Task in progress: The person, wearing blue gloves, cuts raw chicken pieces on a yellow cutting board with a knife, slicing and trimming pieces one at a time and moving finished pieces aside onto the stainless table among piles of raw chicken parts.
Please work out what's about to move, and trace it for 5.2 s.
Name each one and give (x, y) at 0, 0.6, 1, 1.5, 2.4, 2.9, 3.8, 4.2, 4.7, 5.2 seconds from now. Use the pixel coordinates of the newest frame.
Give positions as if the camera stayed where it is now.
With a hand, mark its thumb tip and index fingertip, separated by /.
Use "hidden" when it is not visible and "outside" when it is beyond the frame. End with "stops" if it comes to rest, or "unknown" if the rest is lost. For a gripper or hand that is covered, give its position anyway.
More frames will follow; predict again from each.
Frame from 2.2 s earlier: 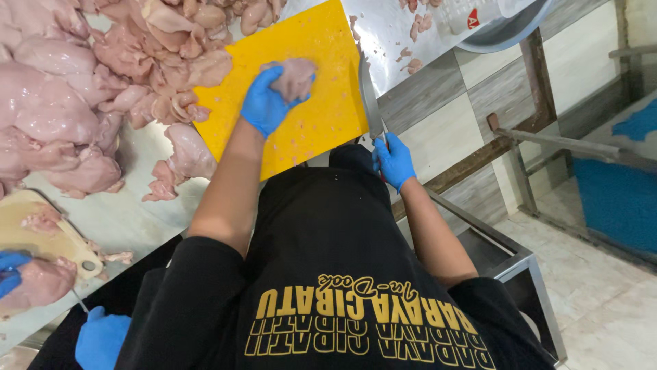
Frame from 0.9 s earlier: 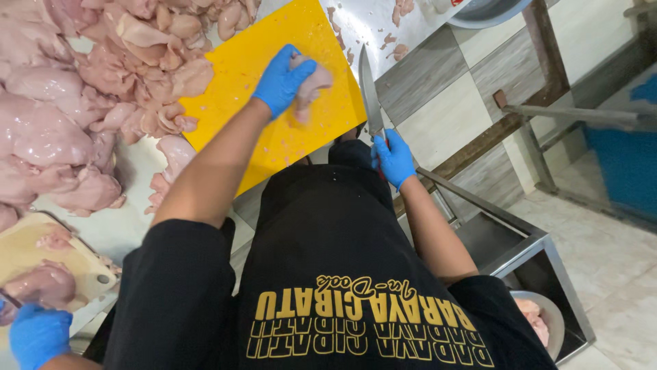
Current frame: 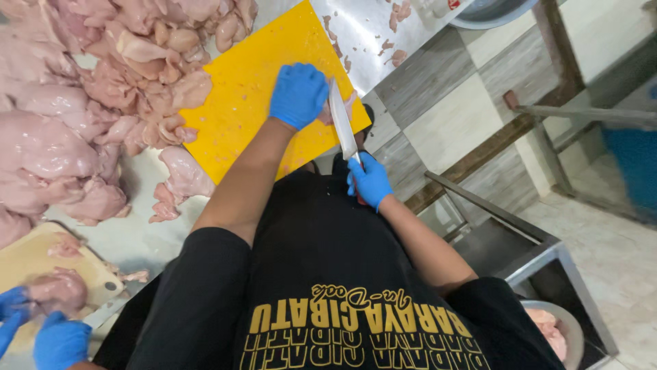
large kitchen knife: (343, 123) (323, 117) (316, 122) (305, 111) (335, 171) (348, 140) (366, 117) (382, 109) (365, 110) (354, 101)
small raw chicken piece: (331, 109) (328, 115) (327, 114) (318, 108) (315, 102) (311, 96) (322, 100) (324, 95) (318, 98) (308, 93)
left hand: (324, 88)/(316, 87) (308, 90)/(302, 92) (307, 85)/(300, 88) (300, 80)/(293, 83) (303, 96)/(290, 83) (256, 77)/(267, 81) (310, 91)/(305, 90) (308, 76)/(309, 73) (306, 104)/(304, 91) (295, 97)/(293, 77)
right hand: (350, 160)/(349, 163) (319, 150)/(319, 154) (312, 158)/(313, 162) (303, 149)/(310, 155) (353, 195)/(362, 200) (361, 176)/(367, 180) (370, 158)/(370, 159) (379, 151)/(379, 153) (368, 149)/(370, 153) (358, 145)/(360, 148)

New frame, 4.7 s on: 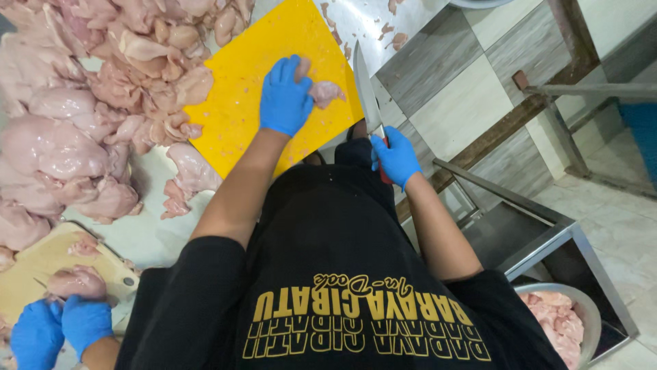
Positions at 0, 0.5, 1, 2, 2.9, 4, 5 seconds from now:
large kitchen knife: (368, 98) (356, 89) (372, 79) (373, 91) (311, 97) (392, 133) (366, 90)
small raw chicken piece: (319, 88) (309, 84) (323, 86) (309, 90) (323, 87) (310, 63) hidden
left hand: (307, 95)/(304, 82) (296, 88)/(293, 68) (311, 69)/(319, 70) (286, 79)/(277, 81) (302, 99)/(298, 88) (314, 51)/(310, 50) (142, 130)/(107, 144)
right hand: (372, 137)/(374, 141) (362, 134)/(364, 136) (374, 125)/(372, 126) (373, 134)/(377, 127) (325, 143)/(333, 127) (409, 166)/(414, 150) (392, 122)/(397, 119)

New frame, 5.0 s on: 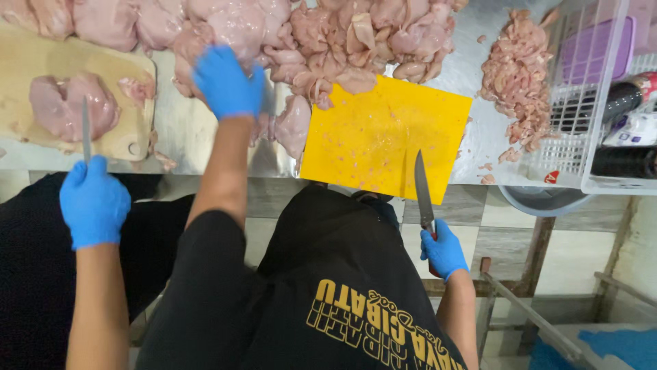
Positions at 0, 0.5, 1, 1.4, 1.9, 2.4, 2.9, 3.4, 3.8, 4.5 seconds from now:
large kitchen knife: (424, 195) (423, 202) (447, 197) (385, 177) (434, 188) (438, 207) (449, 202) (407, 189) (422, 159) (409, 144)
raw chicken breast piece: (293, 125) (296, 113) (408, 149) (402, 153) (401, 154) (393, 168) (424, 157) (423, 157) (420, 158) (422, 153)
left hand: (258, 64)/(224, 46) (304, 129)/(291, 120) (380, 150)/(379, 149) (369, 146)/(365, 149) (383, 146)/(381, 124) (388, 170)/(379, 160) (400, 145)/(391, 133) (406, 158)/(396, 157) (401, 159)/(393, 157) (400, 159)/(396, 154)
right hand: (422, 233)/(426, 233) (421, 236)/(425, 237) (430, 231)/(436, 226) (385, 217)/(394, 211) (417, 224)/(417, 222) (417, 237)/(416, 238) (426, 232)/(422, 234) (388, 218)/(388, 220) (398, 183)/(404, 186) (391, 183)/(399, 185)

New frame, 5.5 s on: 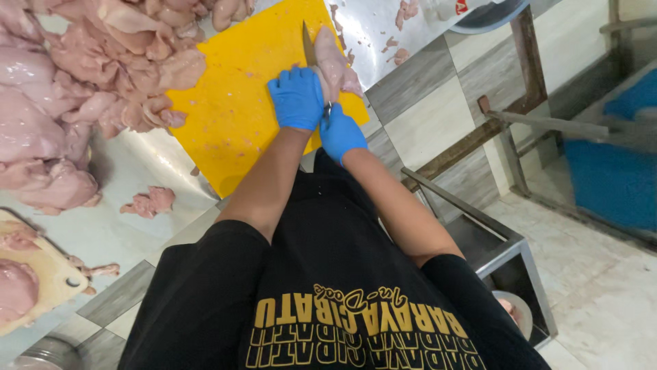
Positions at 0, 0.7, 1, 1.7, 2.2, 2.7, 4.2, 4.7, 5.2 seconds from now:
large kitchen knife: (312, 60) (369, 139) (356, 101) (346, 85) (341, 102) (310, 62) (327, 102) (323, 108) (325, 101)
raw chicken slice: hidden hidden (265, 59) (186, 39) stops
left hand: (312, 81)/(308, 76) (309, 71)/(307, 64) (259, 52)/(265, 49) (327, 73)/(316, 74) (322, 79)/(313, 77) (316, 77)/(310, 77) (330, 71)/(309, 63) (318, 84)/(294, 64) (308, 91)/(293, 69)
right hand: (322, 118)/(331, 110) (378, 175)/(383, 169) (363, 144)/(372, 143) (353, 124)/(361, 121) (349, 139)/(355, 135) (333, 108)/(340, 104) (337, 128)/(343, 125) (338, 137)/(343, 136) (344, 142)/(352, 136)

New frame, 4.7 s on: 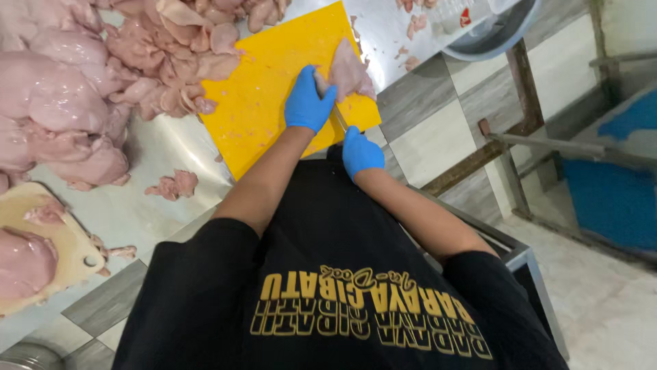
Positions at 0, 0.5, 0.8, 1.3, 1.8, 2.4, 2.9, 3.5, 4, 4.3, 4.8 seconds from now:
large kitchen knife: (337, 113) (339, 105) (333, 99) (335, 101) (332, 106) (363, 102) (356, 108) (344, 97) (329, 73) (350, 116) (355, 137)
raw chicken breast piece: (348, 72) (349, 72) (347, 71) (347, 71) (347, 71) (345, 76) (347, 77) (352, 81) (347, 78) (354, 85) (355, 83)
left hand: (334, 88)/(314, 70) (324, 96)/(311, 76) (325, 102)/(316, 95) (327, 110)/(325, 105) (311, 94)/(308, 88) (328, 61)/(323, 65) (336, 79)/(332, 77) (334, 84)/(330, 83) (332, 86)/(326, 79) (336, 88)/(331, 83) (337, 82)/(333, 80)
right hand: (349, 140)/(354, 141) (356, 143)/(363, 138) (344, 135)/(353, 129) (348, 140)/(357, 134) (349, 141)/(357, 136) (367, 136)/(371, 145) (364, 140)/(372, 143) (349, 135)/(361, 136) (342, 114)/(354, 111) (354, 145)/(368, 143) (362, 166)/(375, 166)

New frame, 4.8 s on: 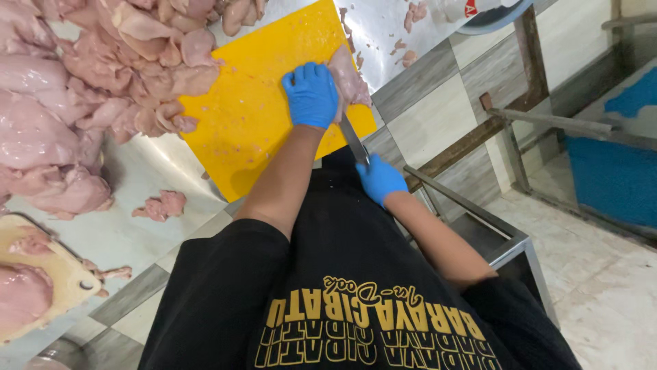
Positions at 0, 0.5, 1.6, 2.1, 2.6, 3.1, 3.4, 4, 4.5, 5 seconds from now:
large kitchen knife: (350, 134) (365, 157) (319, 108) (385, 122) (385, 117) (405, 106) (364, 100) (353, 106) (345, 85) (347, 104)
raw chicken breast piece: (347, 78) (343, 75) (331, 74) (339, 86) (330, 104) (343, 77) (326, 71) (326, 71) (321, 66) (325, 65)
left hand: (328, 78)/(323, 75) (316, 81)/(315, 75) (238, 30)/(204, 12) (333, 85)/(323, 64) (335, 112)/(323, 105) (346, 79)/(336, 83) (338, 85)/(316, 80) (303, 5)/(296, 7) (325, 76)/(318, 78) (325, 81)/(318, 81)
right hand: (358, 165)/(371, 163) (382, 184)/(391, 184) (339, 147)/(348, 140) (377, 158)/(378, 156) (378, 156)/(380, 155) (390, 145)/(392, 149) (366, 144)/(367, 141) (359, 145)/(362, 148) (357, 129)/(366, 125) (359, 138)/(367, 127)

